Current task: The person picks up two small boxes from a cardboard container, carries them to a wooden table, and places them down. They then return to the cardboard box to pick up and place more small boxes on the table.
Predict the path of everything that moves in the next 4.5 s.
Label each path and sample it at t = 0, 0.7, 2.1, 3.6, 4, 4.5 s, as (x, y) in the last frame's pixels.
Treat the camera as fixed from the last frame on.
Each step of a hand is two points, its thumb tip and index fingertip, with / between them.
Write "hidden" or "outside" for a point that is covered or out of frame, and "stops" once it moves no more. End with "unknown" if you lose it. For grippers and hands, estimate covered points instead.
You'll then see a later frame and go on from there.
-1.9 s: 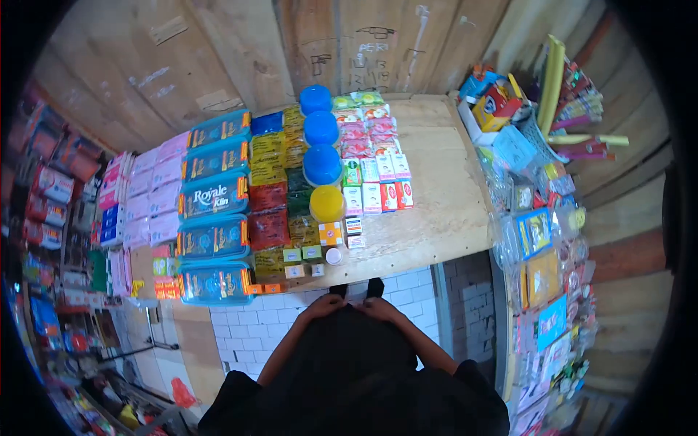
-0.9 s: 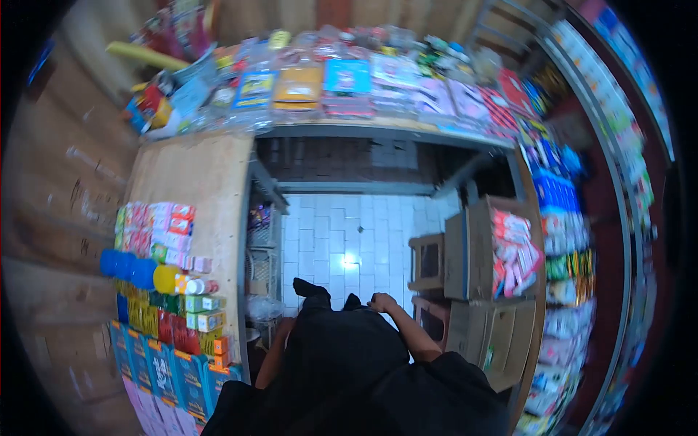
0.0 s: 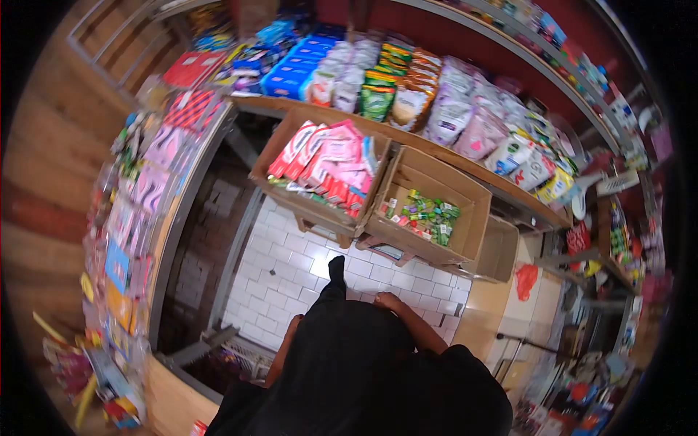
left hand: (307, 310)/(304, 317) (383, 247)/(369, 256) (400, 196)/(399, 192) (412, 200)/(407, 184) stops
right hand: (370, 305)/(376, 303) (384, 258)/(388, 258) (410, 204)/(408, 191) (415, 231)/(420, 228) (426, 229)/(427, 229) (427, 214)/(426, 221)

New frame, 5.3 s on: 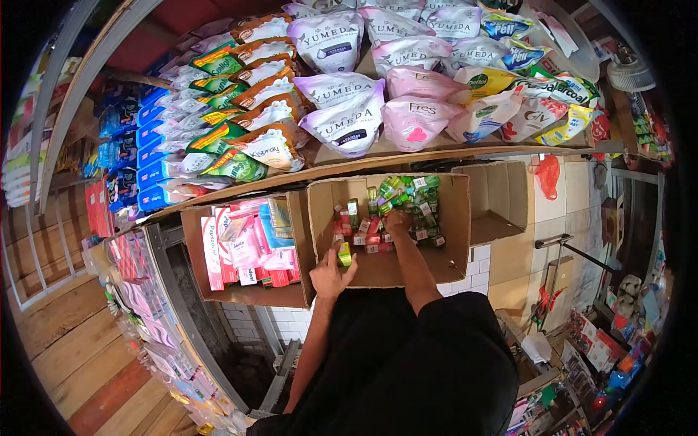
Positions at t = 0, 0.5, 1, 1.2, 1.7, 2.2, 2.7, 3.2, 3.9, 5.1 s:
small yellow box: (345, 254) (344, 254) (344, 254) (343, 255) (343, 261) (328, 295) (307, 331) (320, 357) (333, 415) (315, 434)
small red-lidded jar: hidden hidden hidden hidden hidden hidden hidden (321, 339) (333, 406) hidden
small red-lidded jar: hidden hidden hidden (373, 235) (369, 239) (355, 293) (332, 326) (338, 347) (342, 407) (304, 431)
left hand: (353, 256)/(339, 244) (353, 256)/(338, 243) (353, 256)/(337, 243) (353, 257)/(337, 244) (354, 266)/(337, 248) (339, 304)/(325, 285) (316, 336)/(302, 323) (328, 362)/(315, 354) (337, 419)/(328, 414) outside
right hand: (384, 220)/(396, 215) (382, 219)/(396, 213) (377, 219)/(378, 219) (374, 227)/(371, 232) (369, 225)/(355, 233) (353, 277)/(343, 276) (318, 317)/(312, 314) (322, 347)/(316, 341) (325, 411)/(335, 408) (315, 434)/(313, 432)

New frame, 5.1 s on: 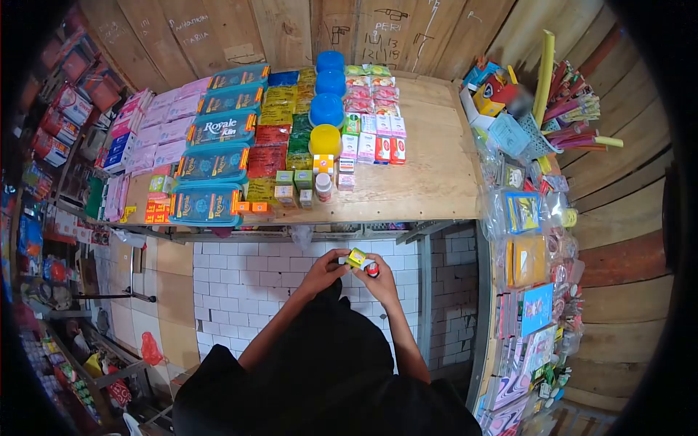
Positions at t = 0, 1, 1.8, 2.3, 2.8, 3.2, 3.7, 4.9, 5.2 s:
small yellow box: (357, 258) (348, 201) stops
small red-lidded jar: hidden hidden (344, 225) (325, 217) (322, 215) stops
small red-lidded jar: (373, 271) (364, 210) (362, 226) (361, 236) (359, 237) (358, 233) (349, 227) (332, 212) (332, 212)
left hand: (347, 268)/(349, 253) (348, 217)/(338, 198) (349, 229)/(338, 216) (332, 218)/(319, 210) (332, 214)/(318, 210) (329, 212)/(311, 213) (330, 221)/(319, 224) (320, 222)/(320, 225) (333, 250)/(329, 254)
right hand: (354, 269)/(361, 258) (351, 206)/(355, 188) (346, 236)/(341, 218) (353, 236)/(346, 224) (353, 239)/(352, 231) (347, 238)/(349, 224) (345, 233)/(346, 216) (330, 220)/(329, 209) (339, 252)/(346, 246)

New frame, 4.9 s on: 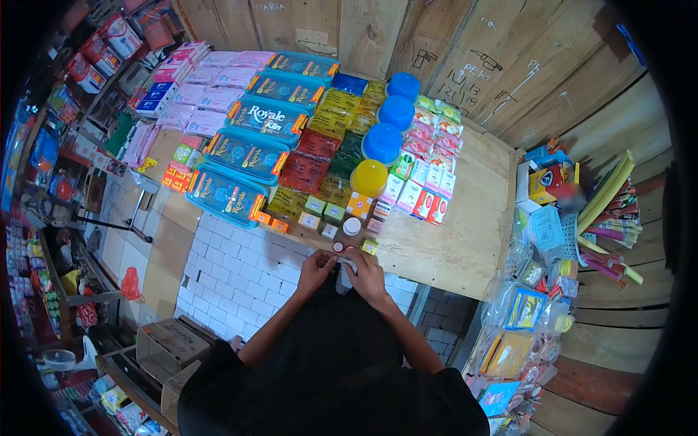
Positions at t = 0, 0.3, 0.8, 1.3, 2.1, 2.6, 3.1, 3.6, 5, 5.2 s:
left hand: (335, 258)/(334, 258) (337, 284)/(332, 284) (338, 293)/(324, 297) (315, 285)/(307, 282) (327, 285)/(324, 281) (315, 300)/(313, 292) (289, 333)/(295, 325) (267, 364)/(274, 358) (220, 433)/(221, 435) outside
right hand: (345, 264)/(348, 254) (342, 291)/(351, 287) (360, 296)/(364, 304) (359, 324)/(362, 328) (325, 349)/(323, 351) (273, 348)/(270, 346) (222, 344)/(221, 342) (216, 324)/(216, 320) (198, 403)/(199, 401) (200, 395)/(201, 393)

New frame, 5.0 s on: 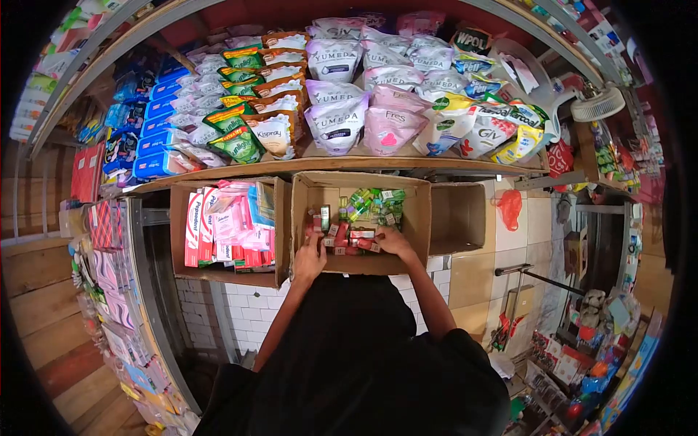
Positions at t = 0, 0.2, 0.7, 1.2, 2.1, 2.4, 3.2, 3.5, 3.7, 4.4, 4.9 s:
small green and white box: hidden hidden hidden hidden (335, 224) (323, 236) stops
right hand: (374, 240)/(375, 235) (378, 236)/(379, 232) (382, 217)/(381, 205) (383, 204)/(384, 197) (336, 221)/(334, 204) (323, 226)/(324, 222) (384, 238)/(387, 230) (393, 252)/(391, 237) (395, 254)/(391, 241) (382, 246)/(385, 242) (369, 240)/(369, 234)

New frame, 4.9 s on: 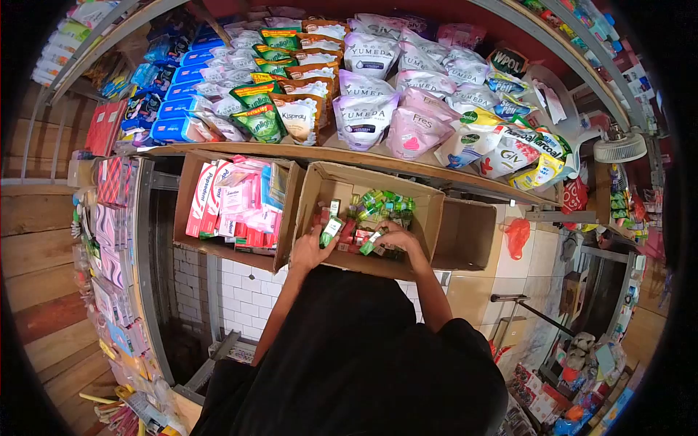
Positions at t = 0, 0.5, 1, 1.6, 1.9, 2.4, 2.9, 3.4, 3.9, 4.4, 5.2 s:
small green and white box: (330, 231) (334, 235) (317, 247) (297, 269) (303, 285) (302, 345) (341, 407) (376, 425) outside outside outside
small green and white box: (371, 242) (352, 242) (333, 249) (307, 268) (316, 278) (305, 331) (335, 394) (368, 419) outside outside outside
left hand: (336, 239)/(319, 231) (341, 244)/(327, 231) (320, 257)/(320, 244) (303, 278)/(300, 265) (313, 291)/(305, 280) (311, 347)/(303, 340) (346, 408)/(338, 403) (379, 425)/(375, 421) outside outside outside
right hand: (374, 242)/(375, 235) (351, 235)/(347, 231) (333, 253)/(330, 239) (309, 274)/(301, 257) (319, 283)/(308, 269) (309, 334)/(295, 327) (340, 397)/(328, 392) (371, 420)/(359, 421) outside outside outside

